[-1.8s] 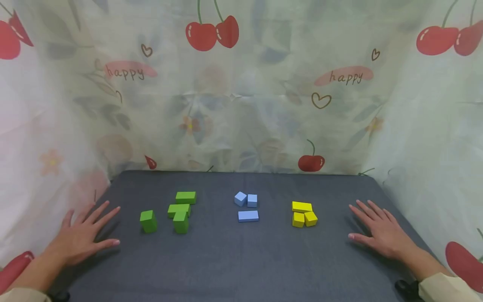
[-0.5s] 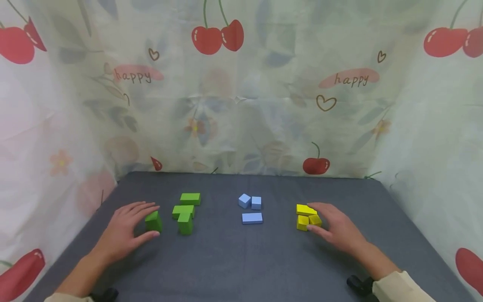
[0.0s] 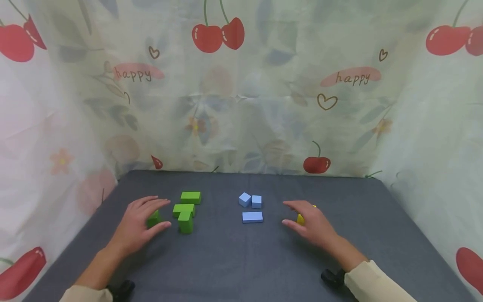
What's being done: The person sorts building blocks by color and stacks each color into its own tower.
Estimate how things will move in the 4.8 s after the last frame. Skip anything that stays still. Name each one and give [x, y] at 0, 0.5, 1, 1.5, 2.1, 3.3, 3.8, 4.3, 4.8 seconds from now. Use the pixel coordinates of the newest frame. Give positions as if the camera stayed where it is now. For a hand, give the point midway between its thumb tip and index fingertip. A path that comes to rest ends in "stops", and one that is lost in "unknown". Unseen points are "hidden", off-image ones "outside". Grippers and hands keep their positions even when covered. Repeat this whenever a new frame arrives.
left hand: [173, 211] [182, 208] [184, 209] [184, 213] [184, 211] [185, 213] stops
right hand: [282, 211] [262, 211] [241, 213] [226, 214] [214, 214] [201, 214] [196, 214] stops

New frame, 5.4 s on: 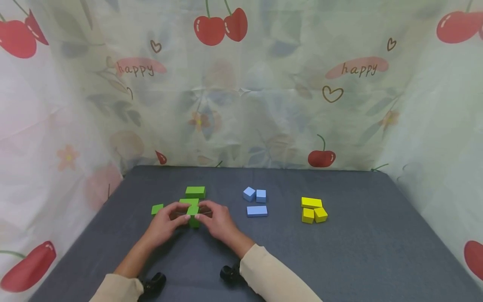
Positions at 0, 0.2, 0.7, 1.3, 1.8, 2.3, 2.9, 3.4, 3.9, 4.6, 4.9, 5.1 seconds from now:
green cube block: [157, 210] [157, 210] [157, 210] [157, 210] [157, 210] [157, 210] [157, 210] [161, 215] [170, 215] [184, 217] stops
left hand: [193, 209] [193, 209] [193, 209] [192, 209] [180, 201] [165, 199] [160, 204] [160, 207] [170, 206] [184, 208] stops

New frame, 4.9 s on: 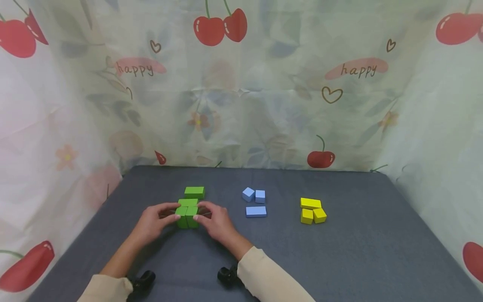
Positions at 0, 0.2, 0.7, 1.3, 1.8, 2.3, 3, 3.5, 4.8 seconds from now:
left hand: [183, 208] [183, 207] [182, 207] [175, 200] [179, 200] [183, 201] [182, 199] [178, 194] [178, 202]

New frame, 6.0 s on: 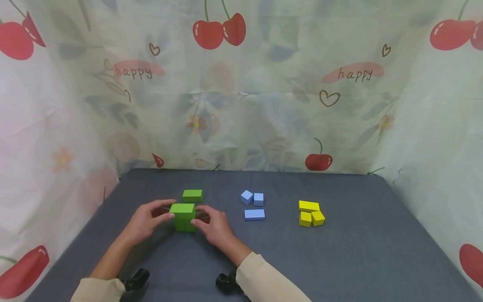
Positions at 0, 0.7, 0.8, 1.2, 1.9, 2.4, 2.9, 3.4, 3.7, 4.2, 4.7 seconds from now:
long green block: [192, 195] [192, 195] [192, 195] [192, 195] [192, 195] [192, 195] [193, 195] [189, 195] [185, 195] [181, 188] [180, 195]
left hand: [177, 206] [178, 206] [178, 206] [173, 197] [181, 189] [185, 191] [188, 192] [185, 191] [181, 191] [176, 186] [174, 192]

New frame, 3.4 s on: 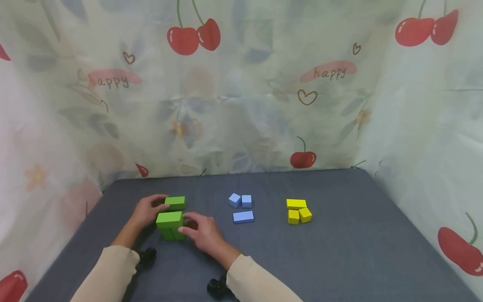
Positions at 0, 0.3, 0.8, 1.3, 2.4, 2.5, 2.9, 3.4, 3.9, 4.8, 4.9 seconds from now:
long green block: [175, 203] [170, 203] [166, 196] [164, 203] [167, 212] stops
left hand: [172, 199] [166, 199] [160, 194] [158, 200] [161, 208] [161, 208] [161, 208] [163, 212] [163, 214] stops

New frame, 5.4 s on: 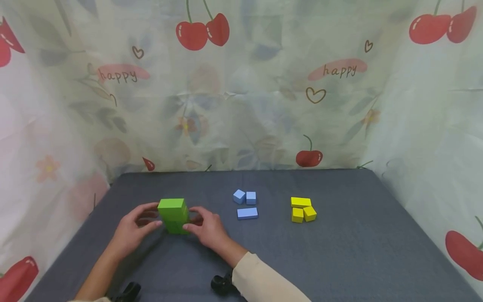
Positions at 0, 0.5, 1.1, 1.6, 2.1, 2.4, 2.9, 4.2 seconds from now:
left hand: [163, 210] [160, 223] [172, 237] [201, 239] [226, 224] [233, 216] [236, 209] [239, 211]
right hand: [189, 215] [200, 226] [216, 235] [234, 231] [251, 216] [255, 211] [255, 208] [257, 202]

